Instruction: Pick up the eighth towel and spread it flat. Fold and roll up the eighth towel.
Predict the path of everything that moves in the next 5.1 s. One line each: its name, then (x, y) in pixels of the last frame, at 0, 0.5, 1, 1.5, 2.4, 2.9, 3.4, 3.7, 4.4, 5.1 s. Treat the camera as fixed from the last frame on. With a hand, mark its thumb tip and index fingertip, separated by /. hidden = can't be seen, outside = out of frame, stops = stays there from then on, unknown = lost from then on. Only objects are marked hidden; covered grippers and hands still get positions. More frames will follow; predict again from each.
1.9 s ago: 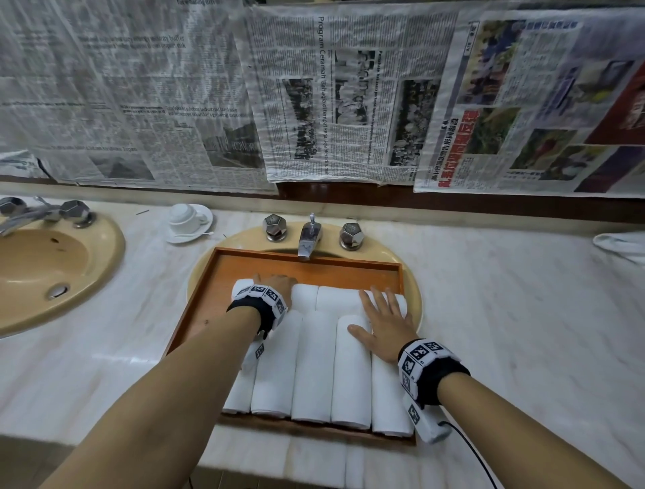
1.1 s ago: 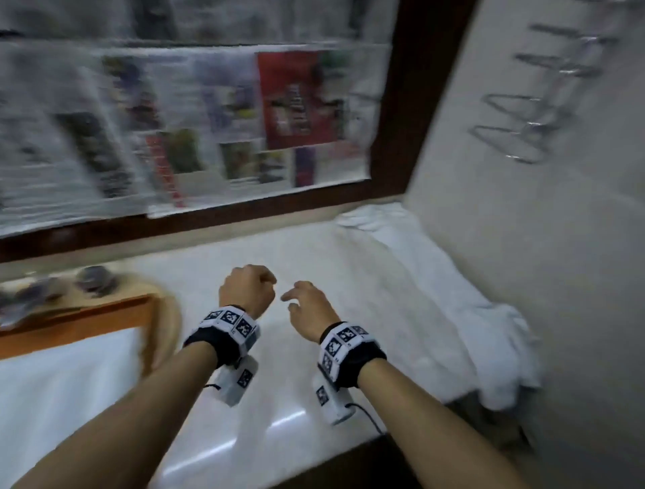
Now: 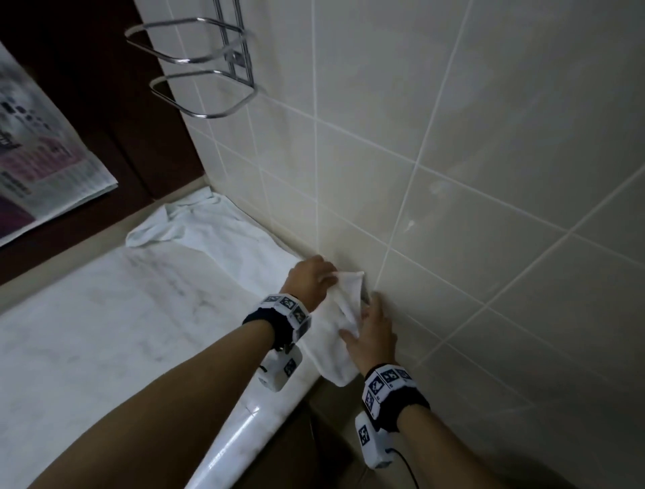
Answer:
white hand towel: (333, 323) outside hidden hidden hidden outside (53, 475) (39, 463) (35, 485) outside
left hand: (331, 273)/(333, 272) outside unknown
right hand: (340, 328)/(363, 300) (171, 196)/(177, 180) unknown

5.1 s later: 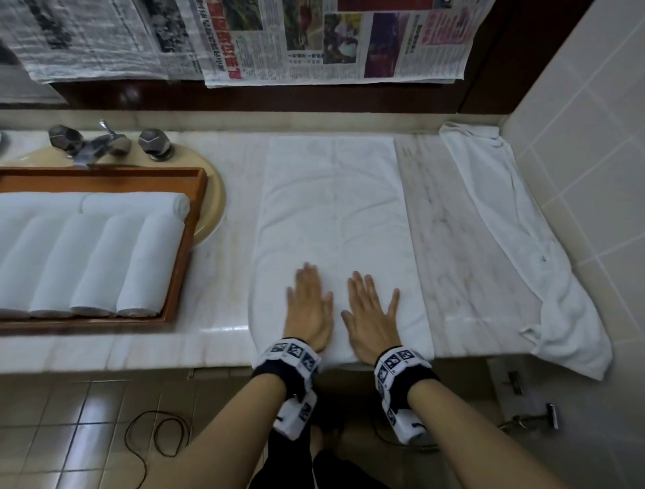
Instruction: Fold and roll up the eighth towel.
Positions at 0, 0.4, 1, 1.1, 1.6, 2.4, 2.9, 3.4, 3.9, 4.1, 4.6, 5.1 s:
white hand towel: (338, 252) (336, 250) (336, 249) (335, 253) (334, 250) (334, 237) (340, 219) (334, 212) (328, 214) (328, 214) (330, 238) (330, 246)
left hand: (320, 291)/(303, 270) (292, 314)/(277, 285) (321, 300)/(311, 274) (275, 298)/(258, 276) (274, 254)/(252, 241) (289, 189)/(268, 185) (330, 158)/(316, 152) (332, 143)/(330, 138) (287, 144)/(284, 138) (280, 150)/(273, 138) (290, 190)/(282, 173) (295, 228)/(282, 210)
right hand: (349, 307)/(357, 279) (346, 313)/(350, 285) (346, 304)/(349, 276) (393, 299)/(406, 276) (392, 261)/(408, 241) (378, 204)/(397, 191) (349, 172)/(360, 155) (333, 157)/(332, 140) (358, 157)/(361, 143) (359, 153)/(370, 141) (368, 198)/(381, 181) (368, 236)/(383, 215)

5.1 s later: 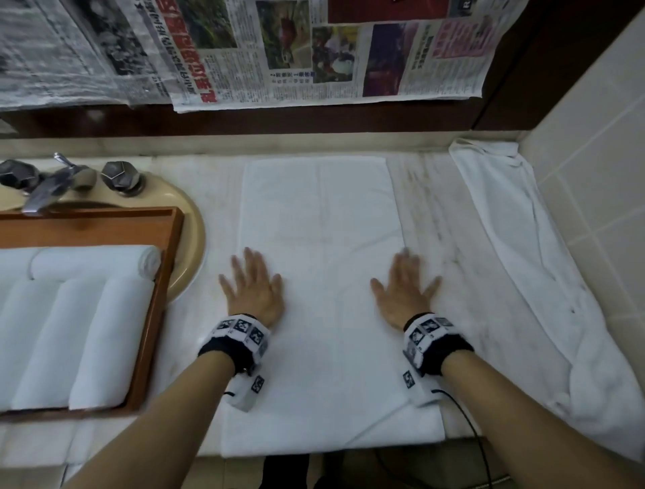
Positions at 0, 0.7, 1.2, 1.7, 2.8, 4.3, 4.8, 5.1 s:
white hand towel: (326, 297) (327, 305) (324, 307) (323, 307) (323, 293) (321, 287) (311, 286) (295, 279)
left hand: (284, 279)/(269, 255) (280, 341)/(264, 312) (279, 370)/(267, 336) (293, 345)/(297, 307) (281, 251)/(270, 226) (286, 214)/(269, 199) (355, 225)/(348, 239) (316, 202)/(319, 223)
right hand: (369, 285)/(386, 257) (380, 350)/(396, 317) (395, 365)/(411, 333) (352, 343)/(353, 311) (354, 239)/(362, 215) (348, 167)/(343, 163) (328, 158)/(328, 162) (317, 145)/(314, 153)

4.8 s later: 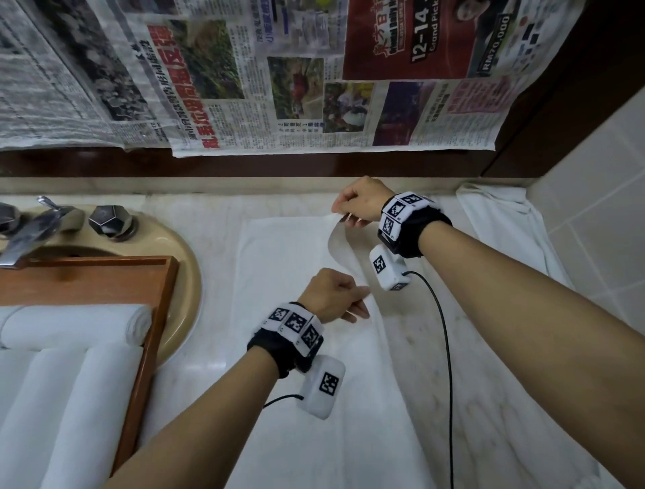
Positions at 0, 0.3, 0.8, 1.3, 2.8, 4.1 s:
white hand towel: (317, 353) (300, 346) (278, 335) (279, 332) (279, 359) (271, 404)
left hand: (367, 287)/(359, 303) (326, 265)/(328, 285) (231, 286)/(239, 310) (232, 283)/(233, 294) (240, 292)/(229, 306) outside
right hand: (336, 208)/(336, 213) (325, 196)/(322, 203) (264, 214)/(265, 217) (264, 219)/(263, 219) (293, 306)/(293, 267) (321, 435)/(314, 373)

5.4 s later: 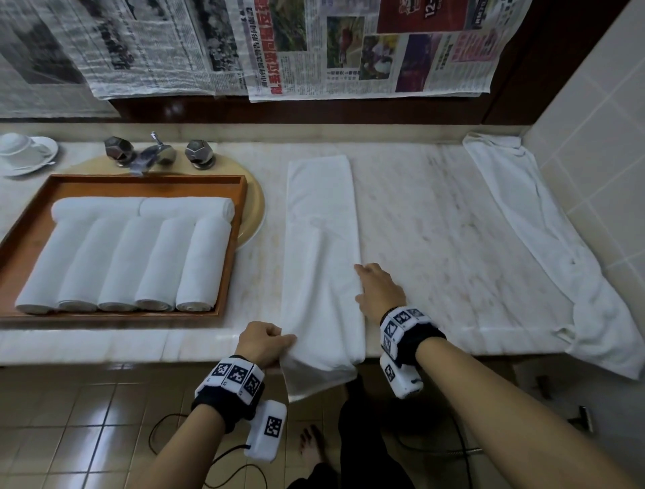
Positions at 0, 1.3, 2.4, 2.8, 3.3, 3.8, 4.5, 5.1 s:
white hand towel: (322, 272) (324, 268) (324, 260) (324, 247) (326, 256) (328, 246) (330, 231) (330, 245)
left hand: (292, 339)/(282, 344) (291, 337)/(282, 347) (316, 294)/(291, 276) (321, 261)/(304, 247) (303, 226)/(281, 223) (330, 196)/(317, 186) (318, 201)/(314, 182) (320, 219)/(314, 199)
right hand: (361, 295)/(360, 276) (359, 343)/(376, 358) (338, 306)/(353, 277) (333, 282)/(339, 254) (341, 245)/(354, 222) (330, 237)/(341, 205) (341, 202)/(348, 184) (349, 219)/(353, 198)

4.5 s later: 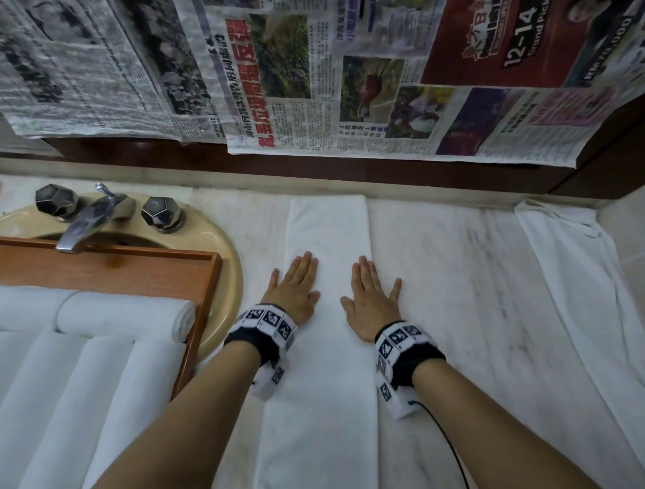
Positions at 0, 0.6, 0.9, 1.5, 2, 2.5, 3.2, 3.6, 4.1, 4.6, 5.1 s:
white hand towel: (326, 338) (324, 364) (321, 378) (317, 388) (318, 385) (322, 359) (319, 368) (320, 377) (318, 388) stops
left hand: (315, 291)/(312, 260) (314, 328)/(309, 293) (303, 395)/(300, 353) (251, 438)/(235, 395) (282, 469)/(275, 416) (301, 386)/(300, 345) (307, 464)/(306, 415) (270, 486)/(270, 433) outside outside (256, 488)/(252, 460)
right hand: (345, 297)/(358, 267) (354, 325)/(363, 290) (342, 401)/(354, 357) (367, 450)/(386, 405) (339, 475)/(357, 423) (340, 394)/(347, 352) (316, 468)/(335, 413) (337, 487)/(354, 432) outside outside outside/(318, 484)

